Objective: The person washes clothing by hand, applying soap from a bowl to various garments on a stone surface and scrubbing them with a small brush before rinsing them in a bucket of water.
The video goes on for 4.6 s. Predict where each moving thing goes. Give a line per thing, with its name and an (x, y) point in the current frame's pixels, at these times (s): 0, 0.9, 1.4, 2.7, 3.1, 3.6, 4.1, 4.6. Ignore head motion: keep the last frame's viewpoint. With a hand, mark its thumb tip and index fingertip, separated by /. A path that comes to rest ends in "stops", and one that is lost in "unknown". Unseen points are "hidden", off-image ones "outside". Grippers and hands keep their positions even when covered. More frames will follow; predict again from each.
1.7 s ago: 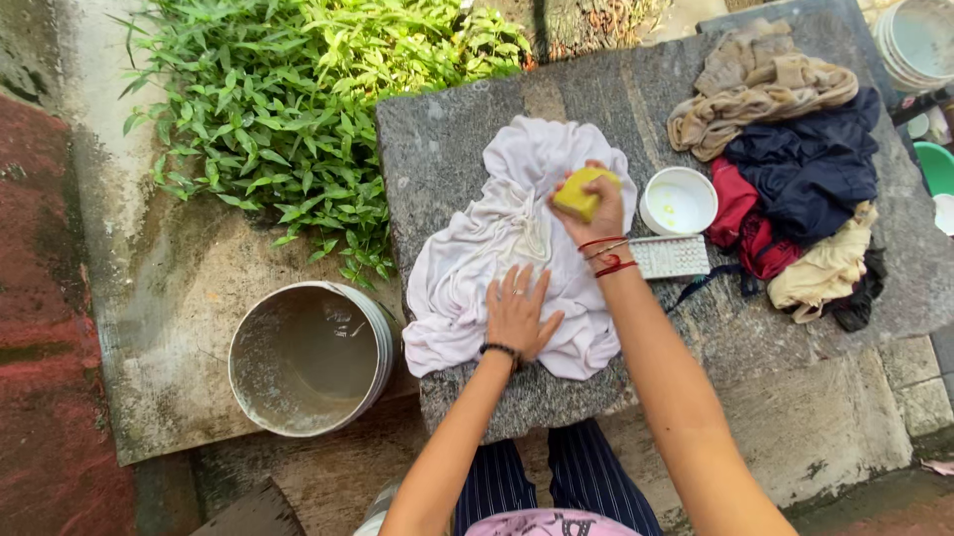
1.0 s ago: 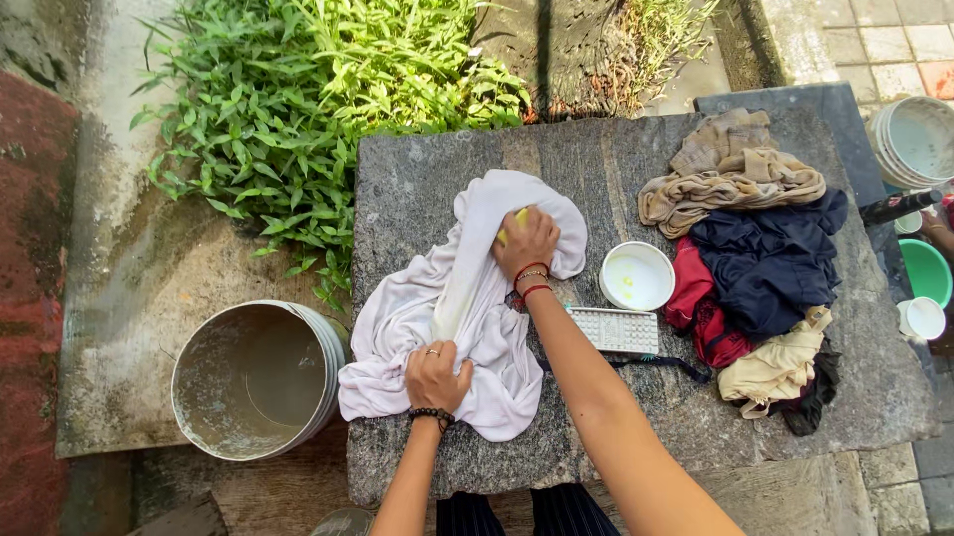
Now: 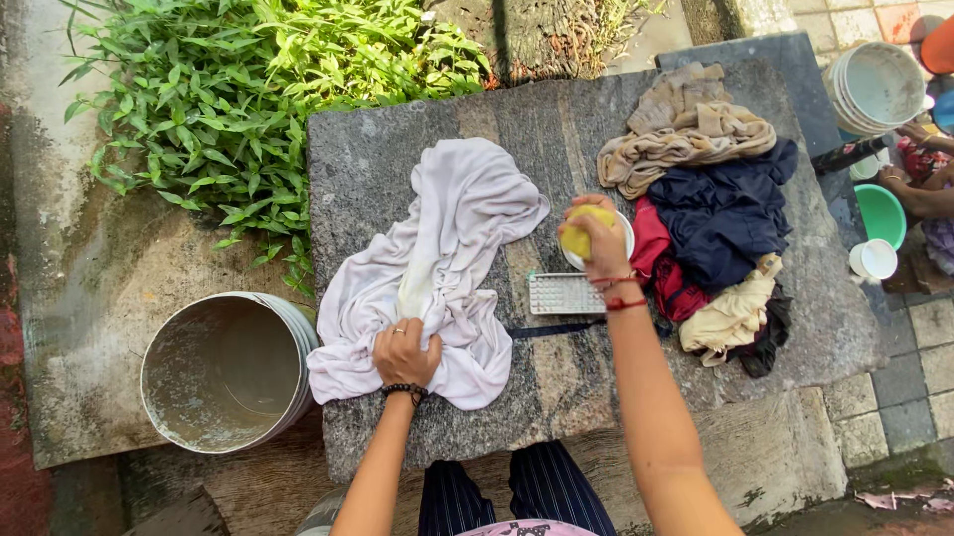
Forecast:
white cloth with blue stripe: (432, 275) (420, 287) (417, 284) (441, 286) (434, 276) (430, 254) (429, 252) (427, 272)
yellow soap bar: (586, 232) (598, 217) (608, 226) stops
white and teal scrub brush: (566, 293) (566, 293) (563, 296) (501, 229) (448, 151) (408, 268) (390, 276) (464, 176)
small white bowl: (601, 240) (606, 220) stops
left hand: (431, 336)/(418, 334) (421, 330)/(417, 329) (422, 331)/(421, 329) (458, 357)/(440, 332) (444, 360)/(436, 365) (438, 353)/(432, 356) stops
right hand: (574, 219)/(575, 201) (574, 222)/(593, 198) (532, 311)/(519, 266) (489, 211)/(506, 179) (434, 182)/(435, 165) (427, 234)/(407, 223) (403, 243)/(384, 232) (457, 197)/(444, 177)

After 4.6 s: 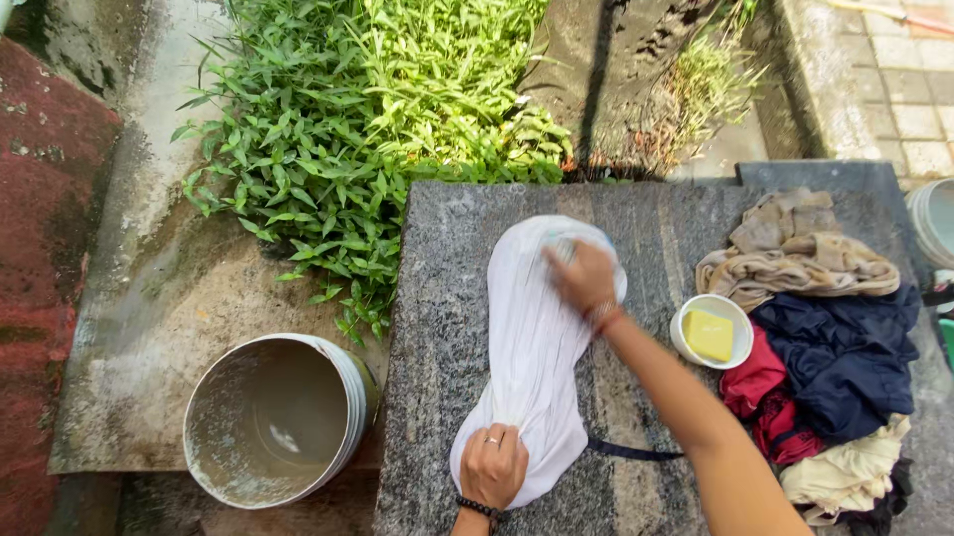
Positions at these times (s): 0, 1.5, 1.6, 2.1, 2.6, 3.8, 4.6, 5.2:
white cloth with blue stripe: (529, 354) (534, 356) (553, 353) (556, 374) (545, 333) (543, 331) (546, 316) (531, 346)
white and teal scrub brush: (566, 253) (577, 237) (648, 294) (658, 427) (640, 394) (590, 361) (653, 414) outside
navy fabric strap: (638, 451) (638, 451) (638, 451) (638, 451) (638, 451) (733, 503) outside outside
left hand: (517, 438)/(514, 434) (496, 404)/(495, 412) (492, 387)/(498, 385) (497, 339)/(508, 325) (526, 395)/(520, 396) (746, 499)/(773, 459) (513, 392)/(492, 378) (515, 453)/(518, 427)
right hand: (549, 269)/(541, 248) (548, 241)/(562, 216) (623, 288)/(643, 265) (619, 408)/(643, 383) (621, 399)/(641, 372) (790, 502)/(792, 490) (598, 381)/(616, 340) (522, 356)/(534, 351)

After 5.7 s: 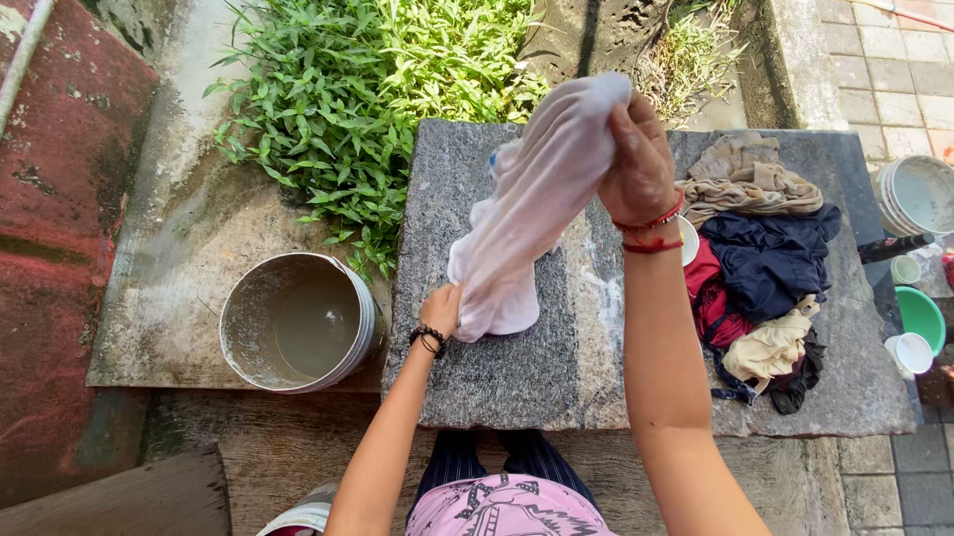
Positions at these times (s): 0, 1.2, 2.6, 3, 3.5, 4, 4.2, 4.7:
white cloth with blue stripe: (529, 208) (544, 252) (542, 269) (539, 271) (548, 262) (535, 278) (512, 263) (528, 106)
left hand: (461, 286)/(457, 307) (500, 260)/(494, 253) (503, 280)/(500, 272) (522, 228)/(513, 223) (458, 223)/(464, 221) (431, 240)/(426, 238) (422, 219)/(427, 215) (342, 98)/(342, 88)
right hand: (617, 119)/(601, 89) (608, 241)/(592, 204) (589, 260)/(563, 239) (593, 266)/(568, 236) (649, 235)/(621, 216) (630, 269)/(637, 260) (555, 340)/(581, 310) (656, 118)/(709, 91)

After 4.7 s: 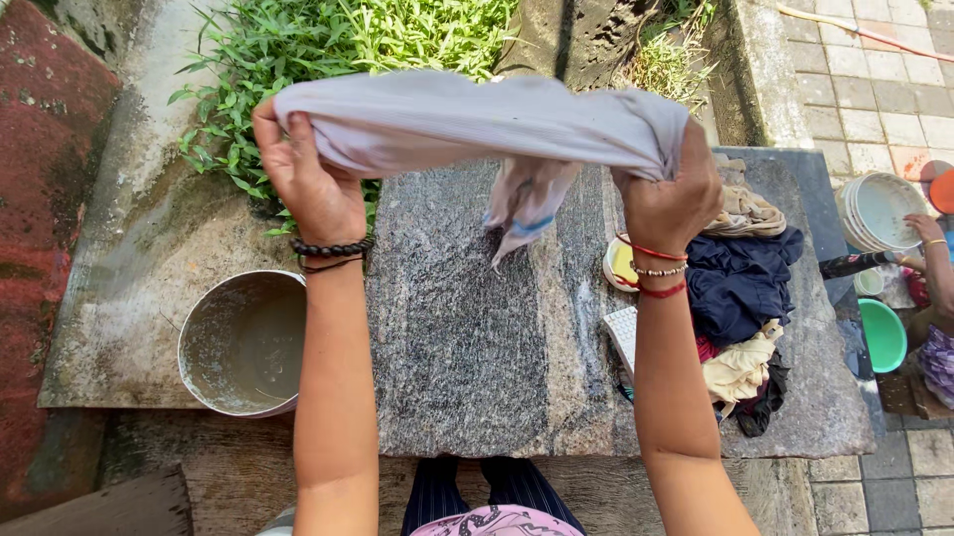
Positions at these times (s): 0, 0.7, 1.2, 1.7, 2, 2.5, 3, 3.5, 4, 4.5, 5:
white cloth with blue stripe: (492, 131) (524, 292) (504, 326) (496, 311) (490, 318) (476, 274) (480, 278) (496, 265) (492, 271) (491, 276) (477, 258)
white and teal scrub brush: (622, 337) (622, 337) (622, 337) (622, 337) (622, 337) (622, 337) (622, 337) (622, 337) (622, 337) (626, 339) (464, 201)
left hand: (298, 127)/(298, 116) (344, 342)/(347, 351) (467, 305)/(445, 298) (450, 278)/(436, 298) (460, 286)/(442, 278) (395, 193)/(364, 177) (450, 265)/(429, 237) (449, 270)/(429, 236) (464, 370)/(456, 326) (432, 360)/(428, 340) (434, 357)/(423, 371)
right hand: (615, 145)/(665, 119) (644, 321)/(650, 298) (573, 331)/(593, 339) (536, 259)/(553, 240) (505, 232)/(509, 230) (508, 162)/(514, 148) (597, 131)/(595, 132) (491, 319)/(502, 278) (565, 304)/(582, 284) (617, 323)/(644, 287) (462, 218)/(459, 199)

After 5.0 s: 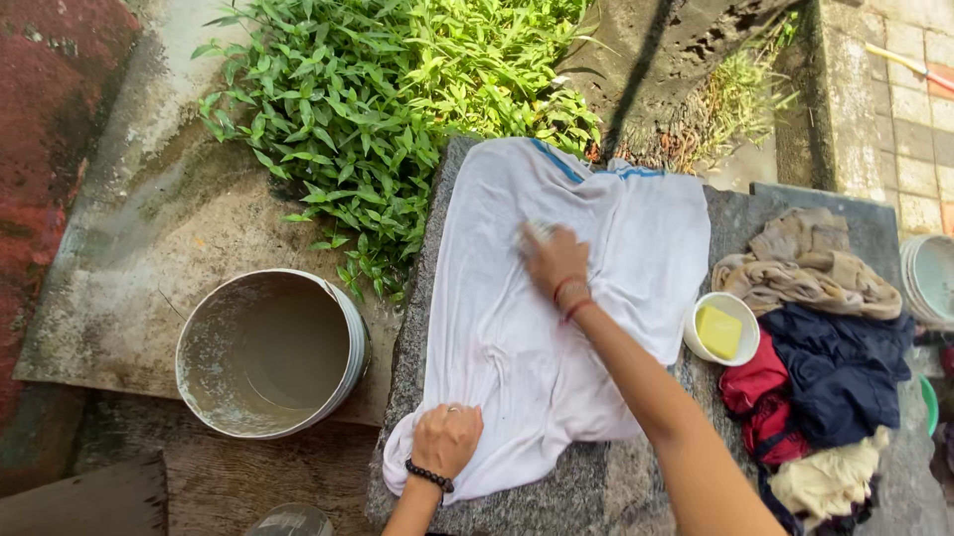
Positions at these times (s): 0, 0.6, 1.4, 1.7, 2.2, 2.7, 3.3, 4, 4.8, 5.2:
white cloth with blue stripe: (544, 310) (557, 313) (548, 330) (559, 310) (567, 319) (586, 298) (565, 312) (556, 324) (577, 314) (581, 306)
white and teal scrub brush: (540, 241) (519, 168) (596, 215) (504, 301) (529, 293) (587, 364) (585, 378) (582, 247) (446, 355) (429, 385)
left hand: (481, 417)/(466, 432) (494, 425)/(474, 440) (488, 432)/(473, 441) (482, 427)/(471, 440) (477, 420)/(469, 437) (496, 332)/(484, 336) (513, 463)/(491, 471) (511, 467)/(495, 470) (521, 458)/(506, 455) (524, 455)/(510, 458)
right hand: (527, 254)/(527, 231) (505, 177)/(508, 157) (545, 192)/(558, 172) (486, 321)/(487, 287) (514, 312)/(510, 278) (565, 373)/(571, 335) (563, 385)/(573, 350) (558, 252)/(561, 227) (456, 342)/(437, 315) (424, 404)/(400, 373)

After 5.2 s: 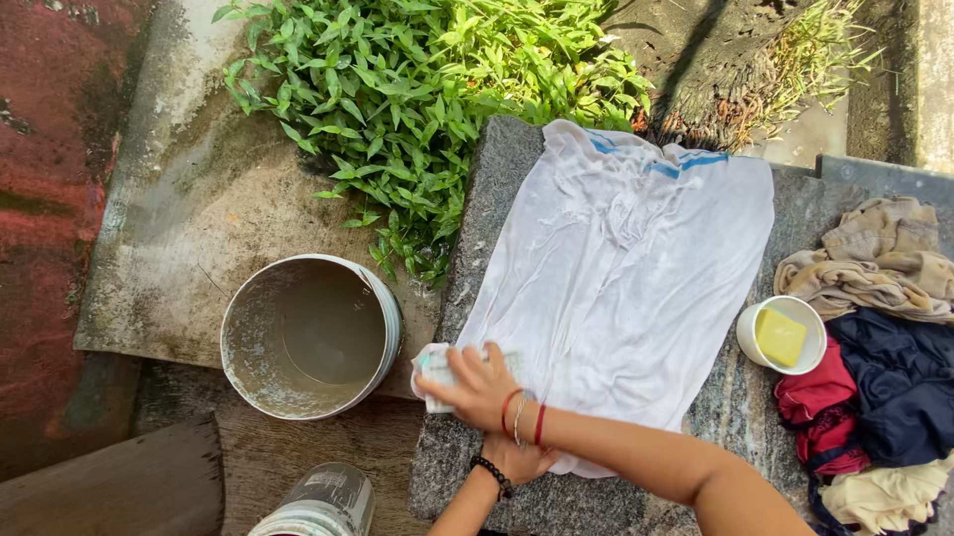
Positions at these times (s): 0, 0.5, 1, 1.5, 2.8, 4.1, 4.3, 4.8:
white cloth with blue stripe: (614, 290) (606, 295) (613, 330) (588, 293) (552, 313) (565, 310) (547, 300) (526, 331)
white and teal scrub brush: (455, 375) (588, 285) (628, 379) (741, 366) (549, 296) (629, 323) (639, 360) (622, 316)
left hand: (553, 444)/(538, 447) (513, 391)/(496, 362) (464, 363)/(452, 370) (592, 383)/(575, 367) (545, 440)/(531, 436) (550, 353)/(543, 350) (621, 303)/(593, 258) (557, 394)/(547, 384)
right hand: (450, 393)/(425, 363) (566, 285)/(577, 252) (612, 383)/(627, 344) (719, 367)/(746, 332) (532, 318)/(522, 284) (607, 333)/(620, 298) (613, 370)/(633, 336) (598, 336)/(607, 300)

